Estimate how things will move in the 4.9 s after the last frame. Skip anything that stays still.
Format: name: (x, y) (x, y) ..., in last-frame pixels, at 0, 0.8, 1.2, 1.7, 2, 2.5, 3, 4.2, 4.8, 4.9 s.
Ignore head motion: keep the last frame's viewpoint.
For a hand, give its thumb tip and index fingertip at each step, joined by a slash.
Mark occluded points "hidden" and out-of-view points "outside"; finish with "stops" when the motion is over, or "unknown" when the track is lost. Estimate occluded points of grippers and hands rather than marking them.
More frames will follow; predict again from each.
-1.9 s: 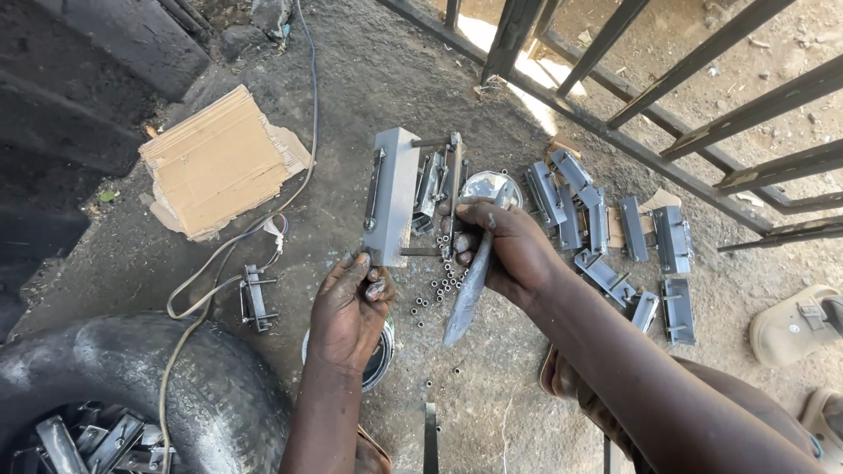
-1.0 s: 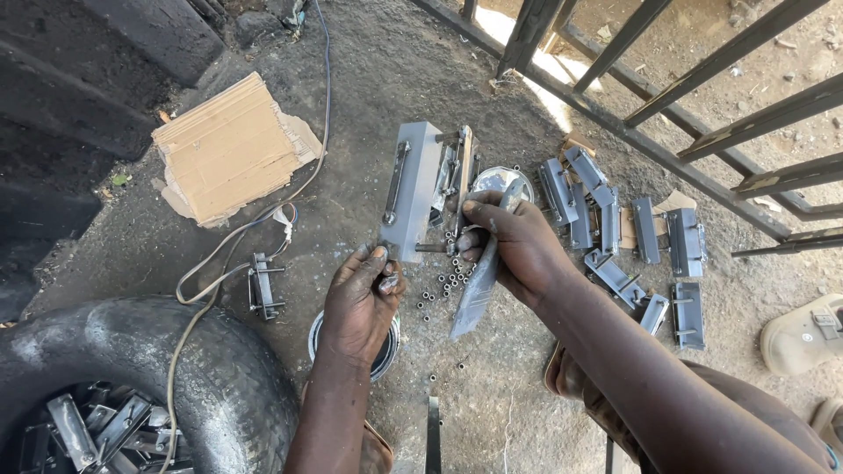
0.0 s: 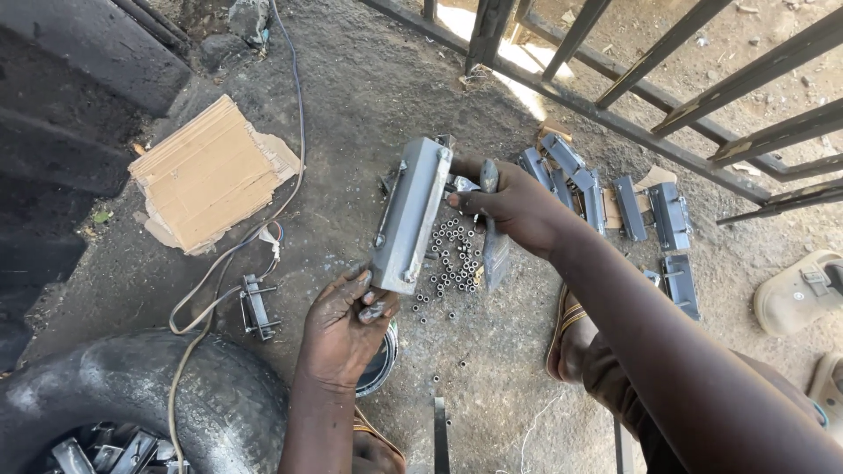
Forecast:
grey paint-covered brush: (493, 237) (487, 238) (492, 273) (492, 263) (484, 268) (498, 258) (493, 259) (486, 246) (493, 261) (490, 245)
grey painted angle bracket with bolts: (412, 215) (392, 236) (441, 225) (432, 223) (418, 228) (416, 220) (407, 221) (390, 211) (361, 244) (357, 258)
left hand: (369, 273)/(367, 279) (328, 263)/(333, 282) (336, 274)/(362, 288) (374, 278)/(404, 290) (380, 279)/(437, 282) (389, 256)/(416, 276) (404, 264)/(406, 265) (334, 255)/(376, 244) (357, 254)/(376, 263) (356, 265)/(369, 272)
right hand: (450, 200)/(444, 167) (435, 237)/(439, 228) (445, 244)/(452, 246) (447, 229)/(447, 235) (432, 234)/(432, 236) (443, 217)/(443, 221) (437, 231)/(438, 239) (439, 212)/(442, 206) (441, 235)/(442, 235) (443, 227)/(448, 228)

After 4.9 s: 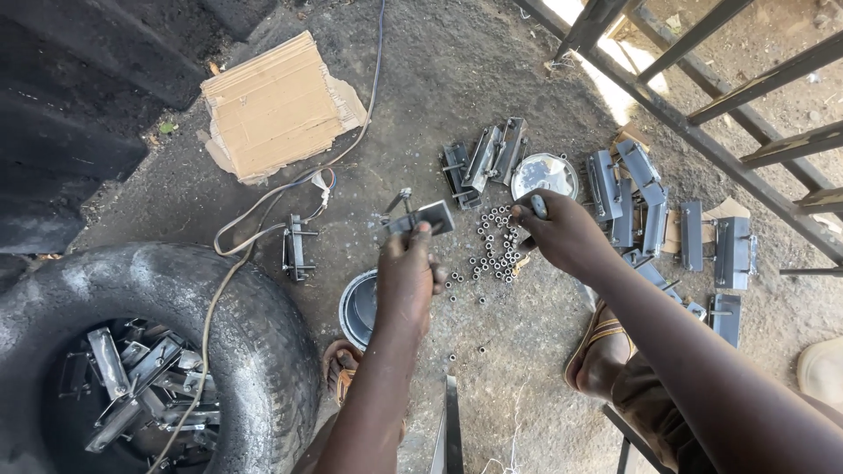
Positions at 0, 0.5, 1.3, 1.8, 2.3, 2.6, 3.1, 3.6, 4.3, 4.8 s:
grey paint-covered brush: (556, 237) (507, 248) (386, 298) (388, 291) (482, 223) (493, 206) (466, 232) (456, 236) (460, 225) (448, 241)
grey painted angle bracket with bolts: (421, 220) (314, 236) (268, 279) (286, 273) (345, 247) (375, 229) (397, 222) (383, 228) (393, 247) (387, 260)
left hand: (420, 227)/(429, 237) (328, 246)/(326, 258) (253, 281)/(266, 282) (277, 278)/(289, 270) (316, 261)/(323, 247) (354, 242)/(342, 228) (372, 246)/(371, 239) (357, 249)/(359, 240) (375, 255)/(367, 258) (378, 254)/(366, 274)
right hand: (513, 209)/(514, 211) (490, 216)/(497, 241) (379, 301)/(383, 297) (387, 300)/(397, 303) (495, 211)/(492, 208) (508, 198)/(491, 206) (469, 238)/(459, 225) (471, 236)/(456, 230) (465, 219)/(458, 219) (438, 241)/(441, 235)

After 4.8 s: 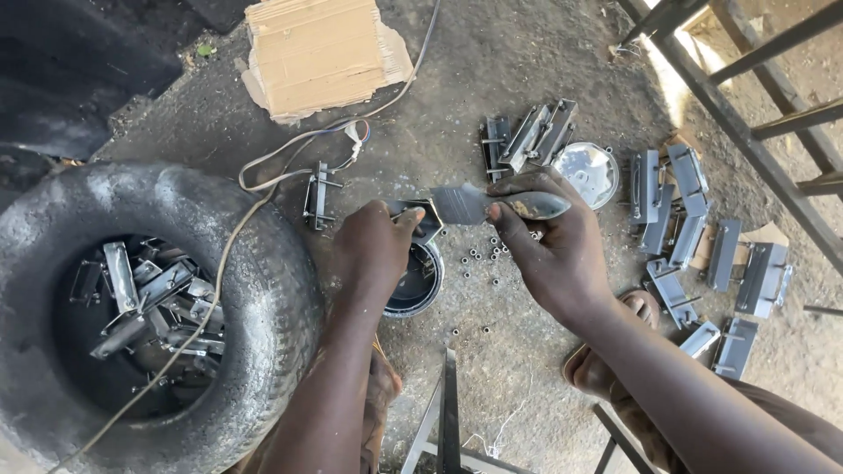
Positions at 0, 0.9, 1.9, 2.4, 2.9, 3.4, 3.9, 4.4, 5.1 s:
grey paint-covered brush: (498, 205) (522, 168) (489, 190) (498, 186) (484, 184) (505, 182) (522, 162) (601, 167) (482, 196)
grey painted angle bracket with bolts: (418, 219) (415, 194) (436, 193) (429, 192) (423, 192) (424, 194) (430, 195) (447, 190) (453, 198)
left hand: (410, 211)/(393, 229) (396, 185)/(420, 212) (436, 188)/(443, 213) (434, 189)/(438, 212) (427, 192)/(431, 214) (428, 196)/(435, 217) (430, 199)/(431, 214) (421, 193)/(425, 226) (377, 182)/(408, 196)
right hand: (488, 203)/(490, 198) (526, 174)/(524, 162) (487, 202)/(482, 188) (497, 191)/(493, 182) (489, 194)/(489, 196) (499, 189)/(497, 179) (524, 170)/(519, 159) (566, 130)/(555, 153) (451, 231)/(464, 161)

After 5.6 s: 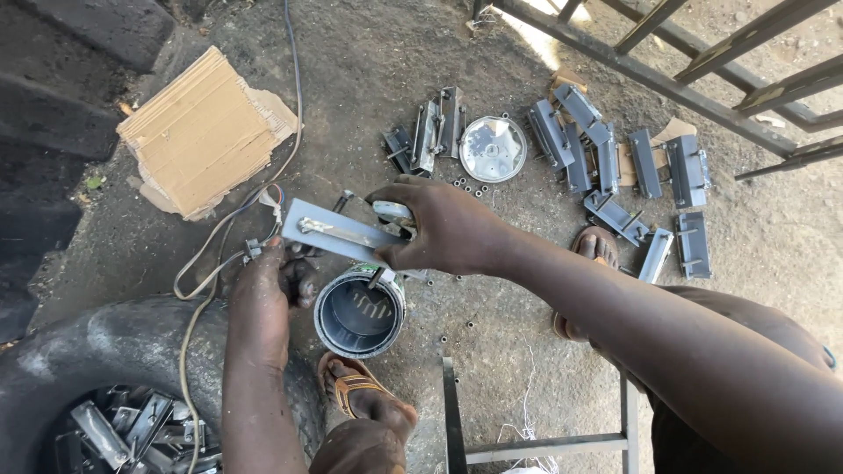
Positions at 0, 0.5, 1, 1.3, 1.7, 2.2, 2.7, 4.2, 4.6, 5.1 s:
grey paint-covered brush: (393, 213) (444, 173) (468, 154) (445, 185) (474, 179) (460, 214) (484, 208) (475, 218) (455, 222) (464, 193)
grey painted angle bracket with bolts: (342, 234) (530, 197) (551, 190) stops
steel angle bracket with two holes: (425, 137) (425, 137) (425, 137) (420, 135) (411, 130) (368, 213) (306, 214) (344, 234) (367, 252) (363, 184)
steel rod with two bolts: hidden hidden hidden hidden (431, 132) (407, 203) (329, 223) (418, 200) (375, 201) (375, 201)
left hand: (275, 243)/(310, 261) (336, 228)/(329, 245) (373, 217)/(372, 229) (365, 224)/(366, 234) (358, 207)/(361, 222) (406, 223)/(404, 227) (297, 201)/(298, 208) (333, 217)/(340, 218) (373, 226)/(389, 236) (348, 209)/(361, 230)
right hand: (376, 257)/(369, 201) (527, 211)/(541, 213) (460, 163)/(468, 167) (427, 144)/(430, 161) (446, 150)/(452, 160) (417, 223)/(428, 217) (432, 196)/(451, 195) (431, 199)/(436, 196) (405, 207)/(406, 206) (425, 142)/(435, 160)

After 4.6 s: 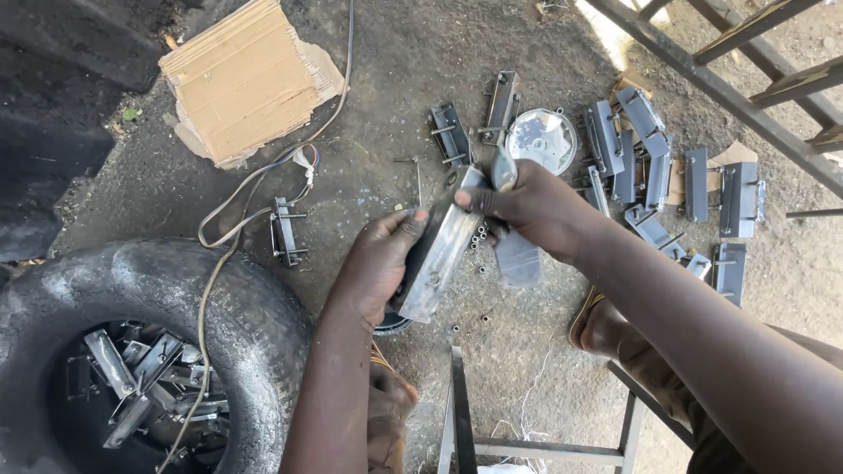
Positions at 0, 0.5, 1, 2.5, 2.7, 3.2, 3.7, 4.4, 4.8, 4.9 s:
grey paint-covered brush: (511, 221) (527, 192) (470, 227) (386, 275) (395, 277) (404, 269) (432, 179) (504, 125) (518, 114) (512, 115)
steel angle bracket with two holes: (440, 245) (452, 175) (376, 211) (232, 307) (252, 295) (266, 283) (332, 234) (376, 187) stops
left hand: (426, 211)/(439, 224) (406, 190)/(413, 213) (328, 222)/(349, 251) (207, 316)/(226, 306) (220, 309)/(254, 302) (218, 299)/(255, 295) (290, 243)/(324, 249) (323, 199)/(355, 214) (309, 201)/(339, 216) (306, 201)/(336, 215)
right hand: (463, 198)/(461, 196) (497, 132)/(502, 152) (435, 160)/(434, 190) (389, 283)/(396, 273) (397, 272)/(399, 260) (405, 268)/(406, 257) (429, 181)/(418, 172) (504, 117)/(502, 109) (511, 107)/(512, 101) (503, 104)/(504, 97)

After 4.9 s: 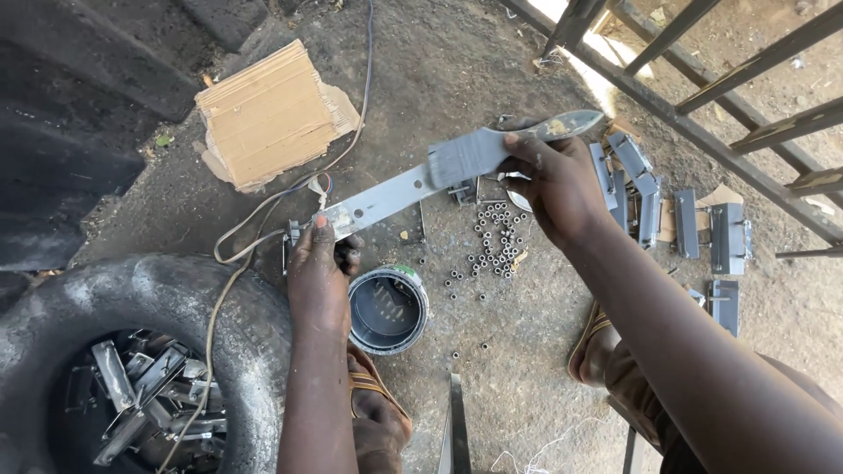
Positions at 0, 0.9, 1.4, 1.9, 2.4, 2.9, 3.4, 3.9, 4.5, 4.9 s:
grey paint-covered brush: (507, 146) (390, 242) (398, 238) (454, 195) (451, 189) (413, 212) (476, 178) (413, 224) (451, 203) (437, 203)
steel angle bracket with two holes: (382, 201) (346, 284) (362, 276) (333, 262) (331, 257) (340, 266) (342, 257) (412, 279) (393, 268) (387, 266)
left hand: (320, 217)/(346, 231) (315, 284)/(343, 298) (322, 277)/(354, 293) (267, 284)/(303, 290) (265, 280)/(299, 285) (293, 280)/(325, 289) (295, 283)/(318, 287) (377, 302)/(379, 303) (361, 299)/(363, 304) (355, 296)/(360, 303)
right hand: (499, 137)/(500, 131) (390, 237)/(391, 236) (388, 228)/(392, 227) (445, 193)/(449, 189) (442, 183)/(446, 181) (407, 204)/(404, 198) (469, 178)/(473, 171) (414, 214)/(418, 215) (449, 201)/(456, 199) (431, 197)/(437, 196)

